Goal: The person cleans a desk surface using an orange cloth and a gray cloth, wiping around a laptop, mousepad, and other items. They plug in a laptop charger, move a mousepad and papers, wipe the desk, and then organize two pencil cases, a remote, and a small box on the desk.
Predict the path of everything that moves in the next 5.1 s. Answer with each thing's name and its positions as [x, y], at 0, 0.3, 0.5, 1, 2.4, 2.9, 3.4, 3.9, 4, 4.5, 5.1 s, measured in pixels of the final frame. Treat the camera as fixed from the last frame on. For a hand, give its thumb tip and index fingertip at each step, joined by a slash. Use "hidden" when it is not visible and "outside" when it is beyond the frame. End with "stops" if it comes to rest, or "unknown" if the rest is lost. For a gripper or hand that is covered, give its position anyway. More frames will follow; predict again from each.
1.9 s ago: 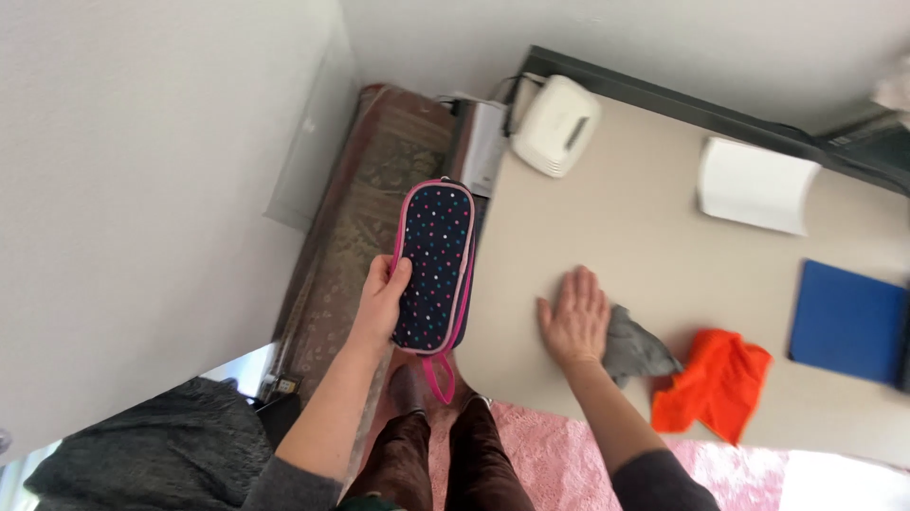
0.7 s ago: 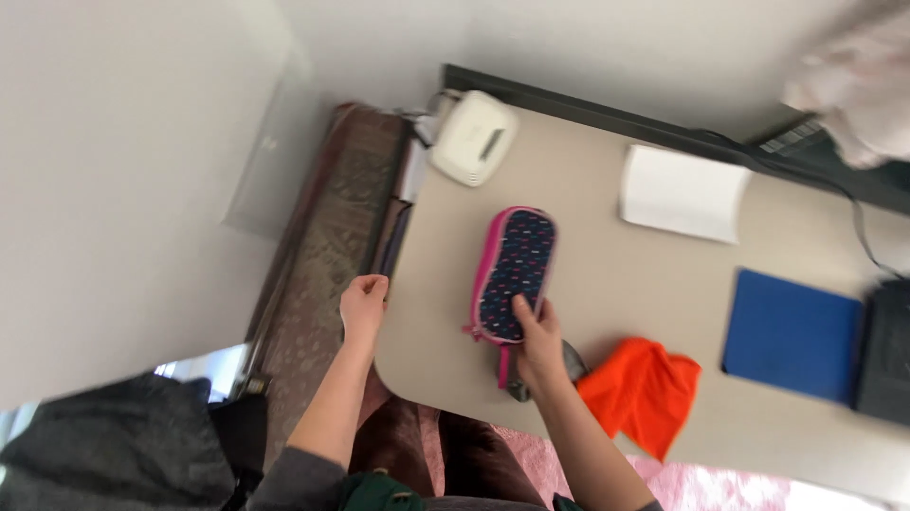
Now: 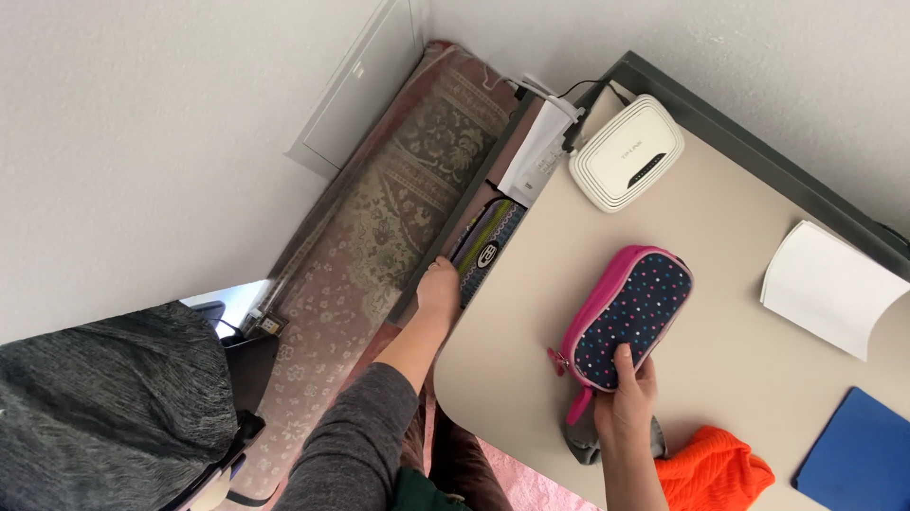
navy polka-dot pencil case with pink trim: [628, 318] [628, 319] [628, 320] [622, 315] [641, 287] stops
purple and green striped pencil case: [485, 248] [487, 251] [487, 251] [444, 247] [631, 298] [643, 318] [653, 374] [616, 389] [595, 377] [597, 379] [656, 367]
left hand: [443, 289]/[438, 263] [444, 285]/[445, 273] [445, 285]/[443, 273] [411, 256]/[404, 248] [599, 333]/[559, 222] [599, 341]/[563, 232] [635, 391]/[630, 283] [570, 390]/[563, 296] [563, 385]/[545, 293] [565, 378]/[544, 288] [407, 304]/[416, 297]
right hand: [624, 347]/[626, 338] [624, 347]/[627, 338] [625, 347]/[627, 338] [615, 340]/[612, 353] [693, 335]/[680, 336] [705, 381]/[740, 339] [735, 361]/[741, 355] [674, 367]/[692, 346] [628, 387]/[655, 345] [646, 356]/[650, 344] [702, 371]/[706, 359]

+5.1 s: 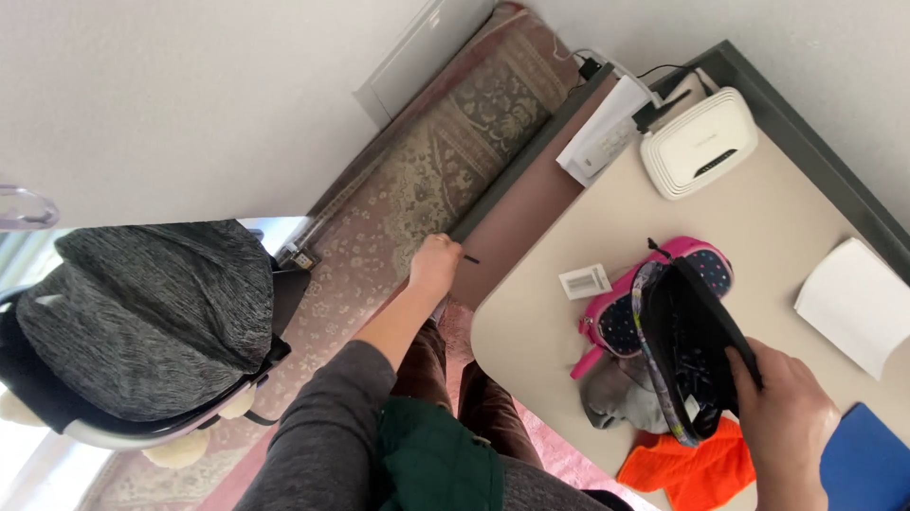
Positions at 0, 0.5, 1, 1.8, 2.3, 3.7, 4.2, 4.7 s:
purple and green striped pencil case: [688, 348] [665, 347] [656, 356] [674, 333] [667, 324] [675, 330] [671, 316] [651, 296]
small thin black stick: [469, 258] [534, 279] [641, 312] hidden hidden hidden hidden hidden
left hand: [449, 258]/[458, 253] [457, 268]/[470, 264] [631, 308]/[627, 303] [632, 271]/[627, 266] [593, 309]/[579, 301] [629, 318]/[604, 296] [631, 276]/[605, 267] [630, 255]/[595, 241]
right hand: [736, 356]/[740, 345] [711, 349]/[719, 338] [691, 356]/[694, 344] [731, 352]/[731, 322] [648, 363]/[661, 321] [596, 300]/[571, 297] [586, 325]/[562, 334] [647, 357]/[629, 354]

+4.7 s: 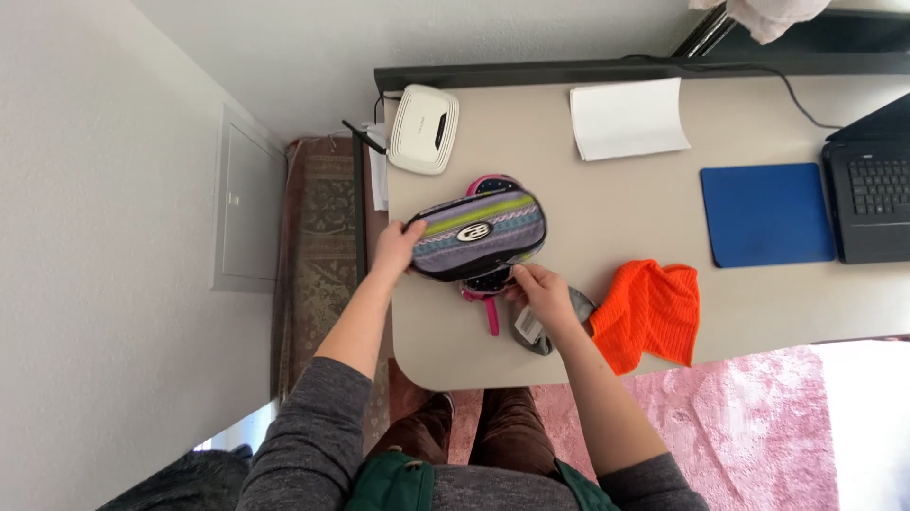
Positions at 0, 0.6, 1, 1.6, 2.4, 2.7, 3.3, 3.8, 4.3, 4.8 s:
purple and green striped pencil case: [475, 234] [468, 234] [462, 246] [456, 250] [496, 213] [569, 181] [564, 136] [540, 97] [788, 112] [768, 129]
stack of blank white paper: [628, 119] [628, 119] [628, 119] [628, 119] [628, 119] [628, 119] [628, 119] [628, 119] [628, 119] [609, 125]
left hand: [431, 223]/[416, 234] [455, 261]/[464, 288] [439, 247]/[445, 260] [428, 236]/[425, 249] [494, 208]/[468, 216] [567, 193]/[515, 192] [510, 130]/[492, 138] [482, 106]/[472, 113] [554, 121]/[535, 116] [548, 119]/[539, 113]
right hand: [510, 273]/[505, 282] [490, 274]/[500, 266] [467, 279]/[476, 290] [518, 253]/[525, 254] [564, 230]/[548, 236] [613, 205]/[610, 202] [616, 118]/[601, 132] [587, 93]/[571, 105] [821, 114]/[811, 120] [808, 137]/[798, 141]

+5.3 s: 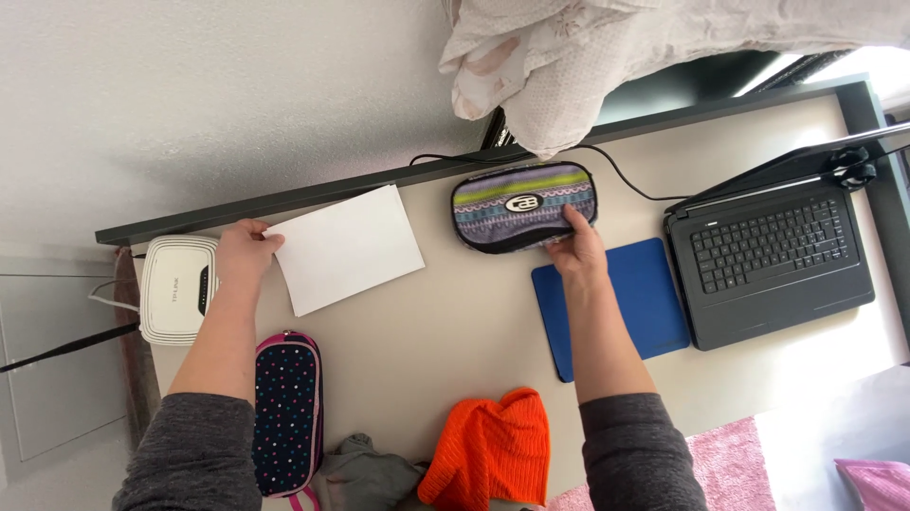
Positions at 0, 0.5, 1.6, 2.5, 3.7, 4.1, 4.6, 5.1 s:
navy polka-dot pencil case with pink trim: [287, 413] [287, 413] [287, 413] [287, 413] [371, 429] [528, 260] [523, 193] [520, 196]
purple and green striped pencil case: [523, 206] [512, 205] [511, 204] [498, 227] stops
left hand: [280, 240]/[268, 231] [411, 245]/[402, 232] [451, 230]/[442, 234] [236, 414]/[230, 412] [326, 415]/[319, 392] [465, 267]/[436, 251] [473, 199]/[444, 198] [462, 206]/[446, 215]
right hand: [566, 206]/[564, 206] [555, 205]/[569, 220] [569, 231]/[580, 229] [451, 344]/[454, 323] [380, 443]/[392, 425] [533, 266]/[535, 273] [525, 198]/[532, 209] [529, 200]/[526, 221]

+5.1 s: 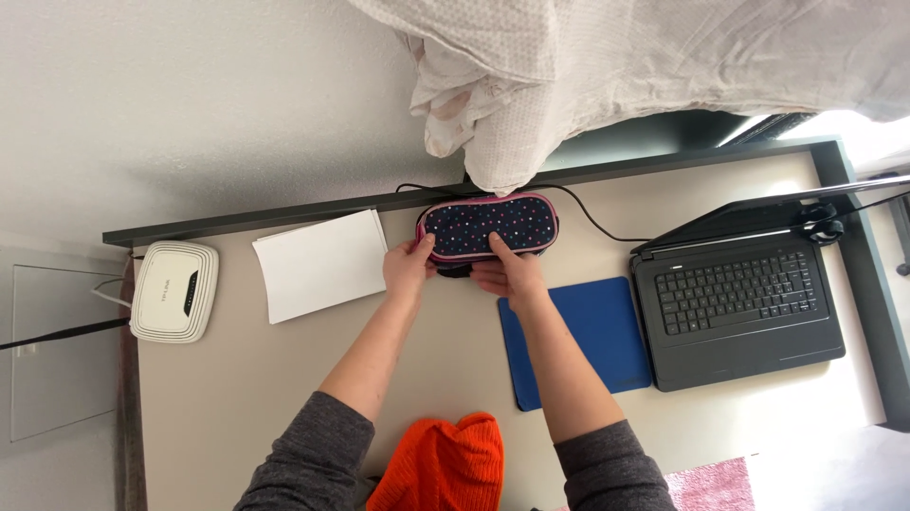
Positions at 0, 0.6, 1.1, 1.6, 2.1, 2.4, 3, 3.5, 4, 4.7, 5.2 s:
white remote control: hidden hidden hidden hidden hidden [127, 339] [165, 294] [160, 292] [26, 404] [159, 388] [215, 327]
left hand: [434, 234]/[422, 241] [393, 250]/[384, 242] [415, 234]/[420, 231] [308, 308]/[309, 299] [95, 428]/[103, 417] [115, 407]/[116, 402] [197, 328]/[189, 305] [188, 330]/[181, 308] [91, 428]/[75, 408] [213, 420]/[174, 392] [258, 361]/[219, 340]
right hand: [491, 232]/[492, 252] [562, 233]/[572, 237] [561, 234]/[565, 224] [432, 315]/[438, 293] [225, 396]/[224, 374] [208, 388]/[207, 358] [172, 392]/[172, 363] [173, 392]/[170, 362] [180, 394]/[179, 364] [273, 387]/[272, 368] [376, 308]/[363, 288]

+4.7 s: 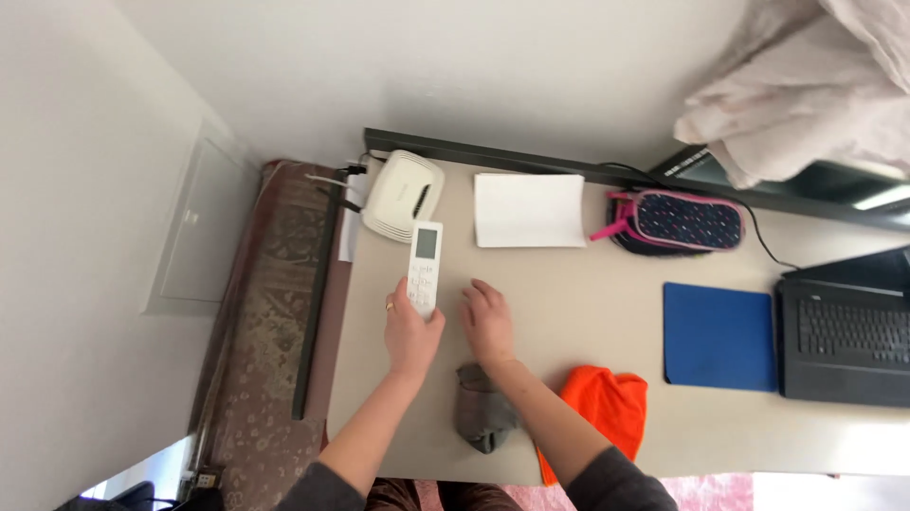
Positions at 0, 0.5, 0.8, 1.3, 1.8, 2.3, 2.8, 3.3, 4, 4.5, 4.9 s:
stack of blank white paper: [529, 210] [529, 210] [532, 211] [546, 216] [547, 214] stops
white remote control: [424, 267] [459, 233] [459, 218] [470, 207] [474, 201] [476, 200] [478, 201] [472, 213] stops
left hand: [433, 313]/[404, 280] [465, 277]/[437, 249] [465, 259]/[439, 233] [476, 248]/[452, 221] [478, 241]/[455, 215] [479, 240]/[454, 214] [484, 244]/[460, 215] [407, 242]/[367, 229] [364, 213]/[366, 210] [364, 208]/[364, 207] [353, 231]/[340, 219]
right hand: [465, 304]/[466, 288] [556, 264]/[560, 241] [537, 247]/[534, 237] [548, 251]/[545, 242] [551, 247]/[548, 238] [551, 244]/[552, 231] [538, 254]/[542, 234] [503, 257]/[503, 238] [440, 180]/[437, 163] [441, 178]/[440, 168] [383, 257]/[380, 246]

